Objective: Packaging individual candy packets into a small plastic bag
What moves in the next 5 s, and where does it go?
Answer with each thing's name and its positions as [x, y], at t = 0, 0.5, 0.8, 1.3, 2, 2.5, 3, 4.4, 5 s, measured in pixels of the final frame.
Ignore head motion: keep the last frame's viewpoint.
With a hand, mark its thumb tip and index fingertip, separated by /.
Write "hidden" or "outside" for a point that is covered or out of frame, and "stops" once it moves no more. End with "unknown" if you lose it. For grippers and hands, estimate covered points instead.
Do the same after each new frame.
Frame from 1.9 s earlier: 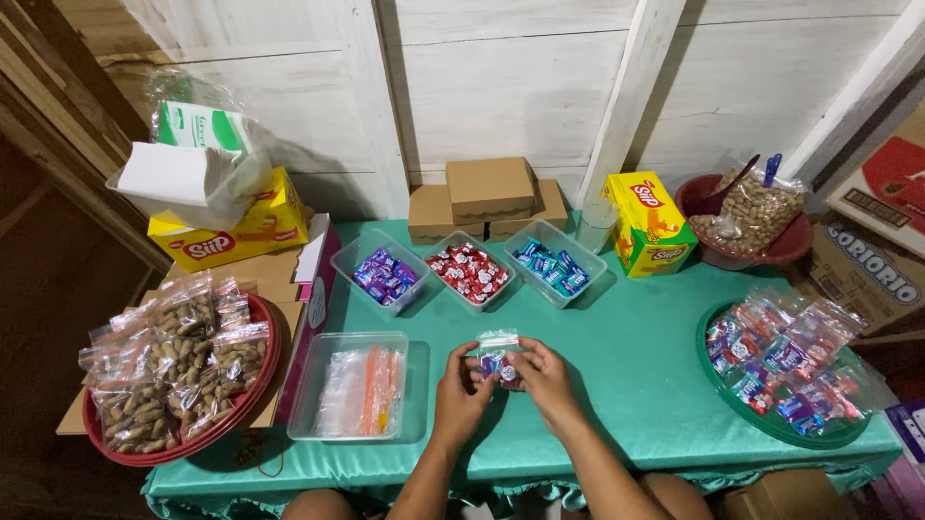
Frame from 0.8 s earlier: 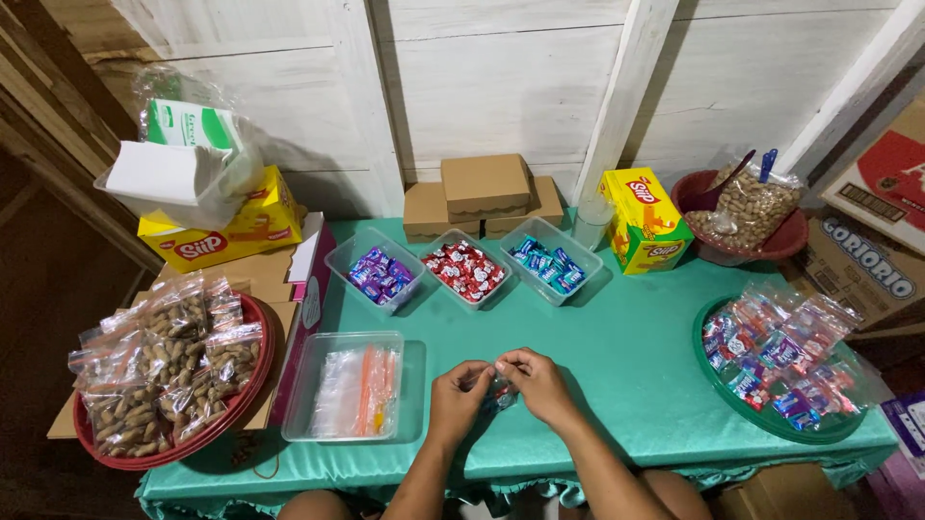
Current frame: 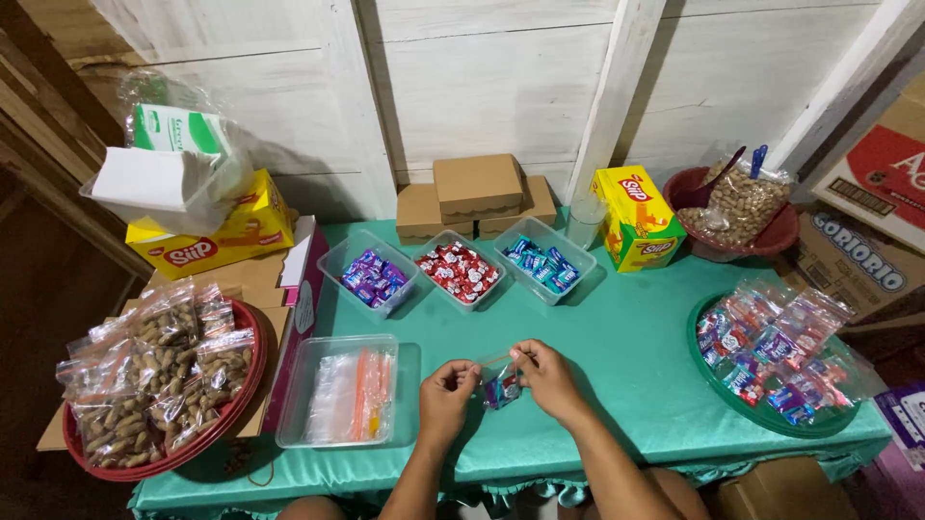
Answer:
small zip bag filled with candies: [500, 381] [498, 382] [498, 371] [481, 358] [476, 363] [472, 363] [474, 364] [488, 364] [492, 365]
left hand: [476, 368]/[478, 371] [478, 369]/[477, 368] [497, 382]/[491, 360] [486, 373]/[477, 349] [478, 369]/[470, 355] [476, 367]/[470, 358] [475, 366]/[473, 353] [481, 373]/[481, 351] [484, 377]/[481, 348]
right hand: [513, 352]/[508, 355] [513, 350]/[510, 356] [519, 347]/[515, 348] [491, 372]/[493, 365] [489, 372]/[488, 369] [486, 367]/[482, 377] [485, 365]/[484, 370] [491, 363]/[491, 354] [500, 354]/[497, 350]

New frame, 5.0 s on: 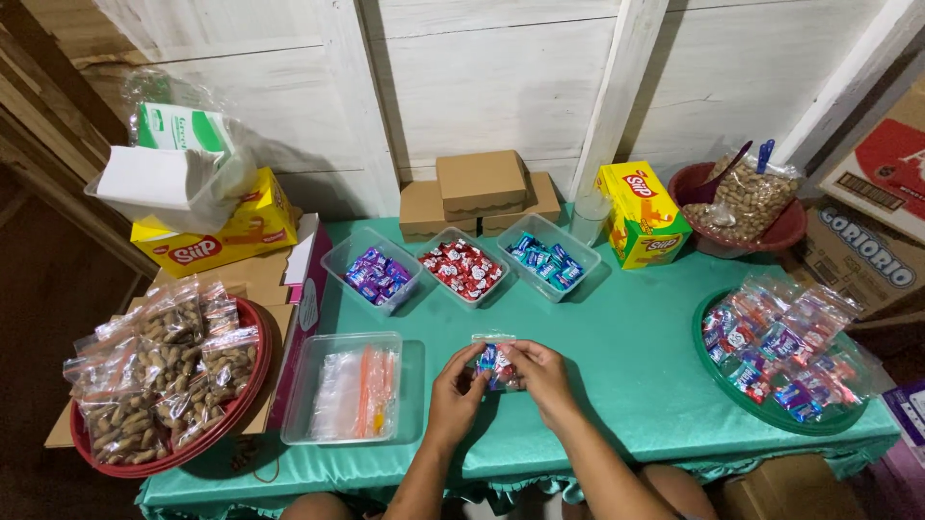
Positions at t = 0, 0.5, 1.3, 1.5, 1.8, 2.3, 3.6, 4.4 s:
small zip bag filled with candies: [496, 361] [497, 361] [829, 323] [823, 325] [821, 325] [802, 320] stops
left hand: [488, 373]/[485, 344] [490, 377]/[474, 338] [472, 373]/[473, 356] [468, 373]/[469, 357] [468, 374]/[470, 358] [469, 377]/[470, 361] [482, 371]/[489, 364] [348, 378]/[334, 370]
right hand: [504, 350]/[501, 346] [511, 343]/[509, 344] [818, 325]/[818, 323] [831, 338]/[834, 337] [817, 340]/[826, 342] [833, 345]/[850, 351] [537, 363]/[537, 355] [534, 359]/[533, 358]

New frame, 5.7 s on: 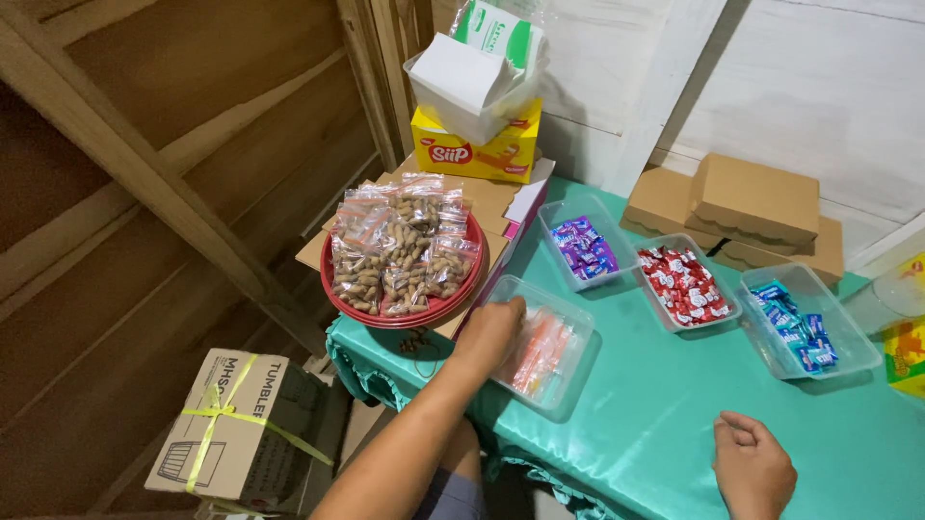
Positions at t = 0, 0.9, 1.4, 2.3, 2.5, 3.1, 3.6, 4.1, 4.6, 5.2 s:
small clear zip bag: [513, 306] [687, 366] [691, 414] [701, 419] [703, 425] [702, 424] [693, 424] [698, 426] [683, 437] [685, 443]
left hand: [507, 330]/[514, 317] [683, 348]/[698, 351] [683, 396]/[694, 403] [684, 401]/[702, 399] [698, 417]/[716, 401] [689, 411]/[698, 380] [686, 403]/[690, 417] [685, 401]/[696, 411] [690, 415]/[686, 421] [700, 425]/[704, 423]
right hand: [725, 425]/[719, 423] [728, 429]/[724, 423] [744, 426]/[731, 414] [714, 428]/[719, 424] [703, 430]/[707, 409] [729, 426]/[705, 415] [718, 420]/[707, 424] [721, 421]/[710, 426] [708, 425]/[702, 427] [702, 428]/[698, 431]

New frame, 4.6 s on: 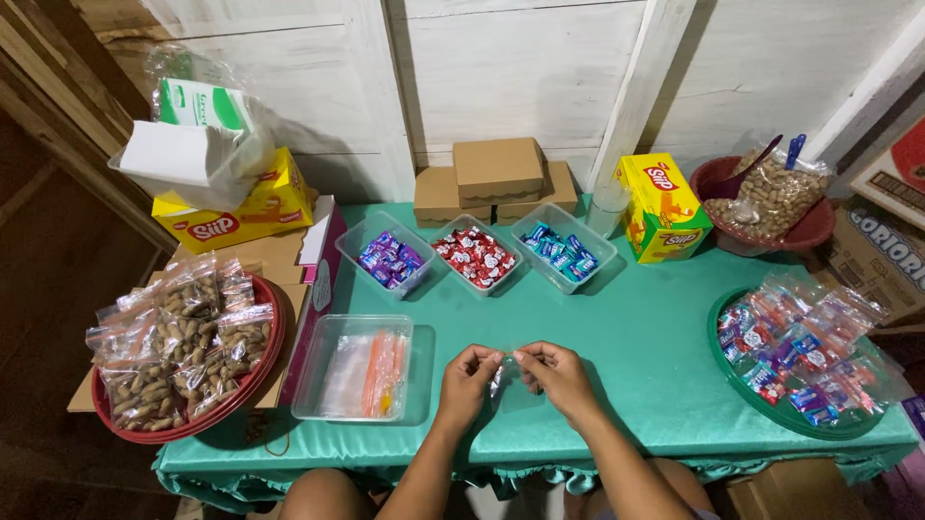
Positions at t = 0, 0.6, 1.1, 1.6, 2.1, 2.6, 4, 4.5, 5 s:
small clear zip bag: [504, 376] [507, 379] [504, 381] [508, 375] [509, 370] [511, 365] [509, 362] stops
left hand: [499, 355]/[500, 361] [507, 359]/[513, 356] [505, 359]/[501, 363] [508, 367]/[501, 371] [516, 370]/[505, 363] [506, 363]/[507, 363] [508, 365]/[496, 366] [501, 363]/[487, 346] [493, 355]/[496, 352]
right hand: [518, 355]/[518, 359] [514, 360]/[514, 364] [511, 366]/[509, 364] [518, 358]/[519, 370] [518, 362]/[515, 364] [516, 363]/[515, 366] [519, 358]/[509, 350] [524, 357]/[517, 350] [536, 363]/[532, 353]

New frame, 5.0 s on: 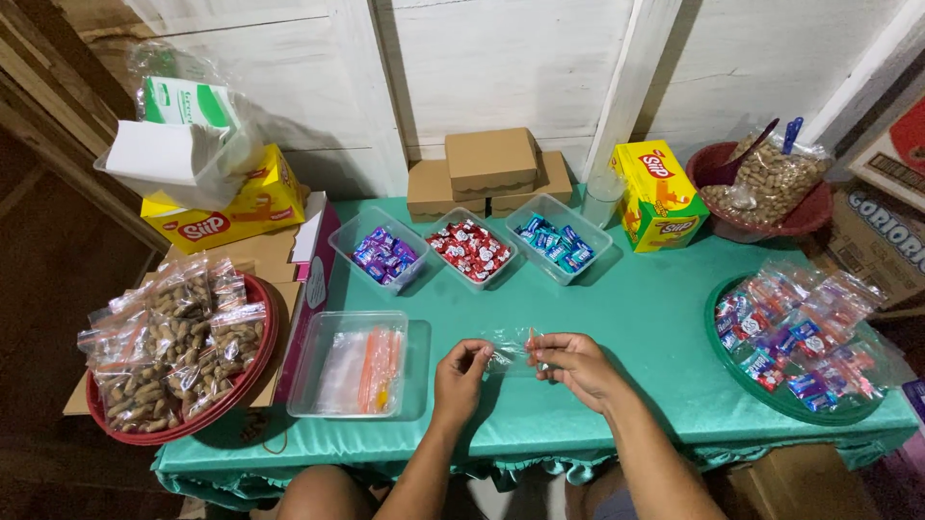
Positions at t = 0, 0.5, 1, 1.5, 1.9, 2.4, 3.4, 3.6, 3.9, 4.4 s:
small clear zip bag: [510, 351] [507, 356] [517, 368] [512, 372] [502, 361] [499, 355] [505, 351] [505, 356] stops
teal-blue candy packet: hidden hidden hidden hidden hidden hidden [549, 231] [542, 290] [551, 332] [523, 342]
left hand: [489, 349]/[492, 346] [488, 348]/[488, 349] [541, 393]/[517, 338] [533, 382]/[522, 354] [510, 362]/[501, 341] [507, 355]/[500, 340] [512, 355]/[502, 330] [512, 359]/[501, 333] [518, 363]/[507, 336] [520, 369]/[504, 334]
right hand: [533, 356]/[528, 346] [528, 356]/[528, 348] [527, 374]/[525, 367] [518, 372]/[520, 370] [530, 349]/[525, 342] [561, 245]/[563, 235] [544, 232]/[552, 233] [545, 292]/[552, 288] [560, 334]/[560, 332] [534, 337]/[536, 339]

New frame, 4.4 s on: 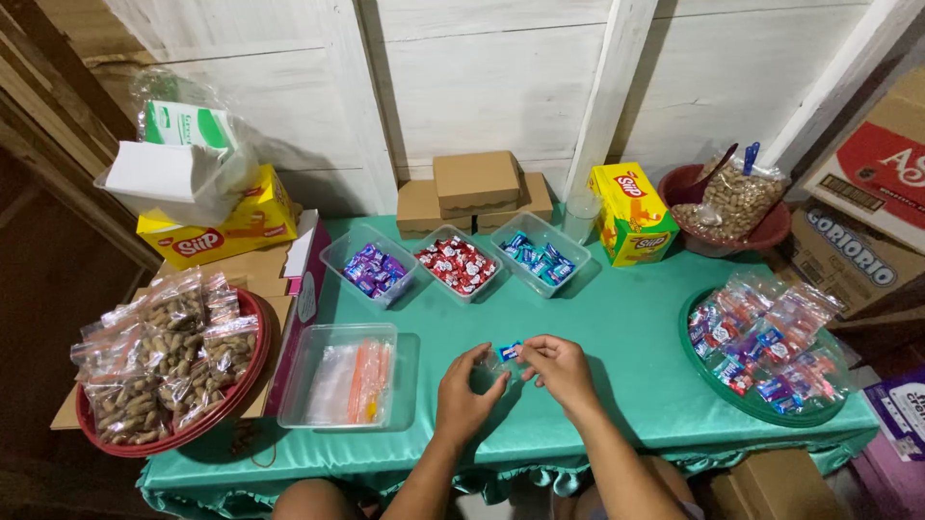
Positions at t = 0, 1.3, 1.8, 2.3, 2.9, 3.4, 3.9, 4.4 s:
small clear zip bag: [491, 371] hidden hidden [473, 366] [486, 373] [487, 374] [484, 370] [473, 362]
teal-blue candy packet: [509, 352] hidden hidden [472, 372] [482, 381] hidden hidden hidden
purple candy packet: hidden hidden [349, 257] [407, 269] [510, 346] [490, 371] [475, 378] [468, 370]
right hand: [519, 347]/[521, 350] [376, 272]/[373, 260] [351, 263]/[351, 257] [391, 282]/[400, 273] [513, 349]/[519, 338] [503, 363]/[503, 353] [496, 316]/[497, 307] [462, 255]/[461, 253]

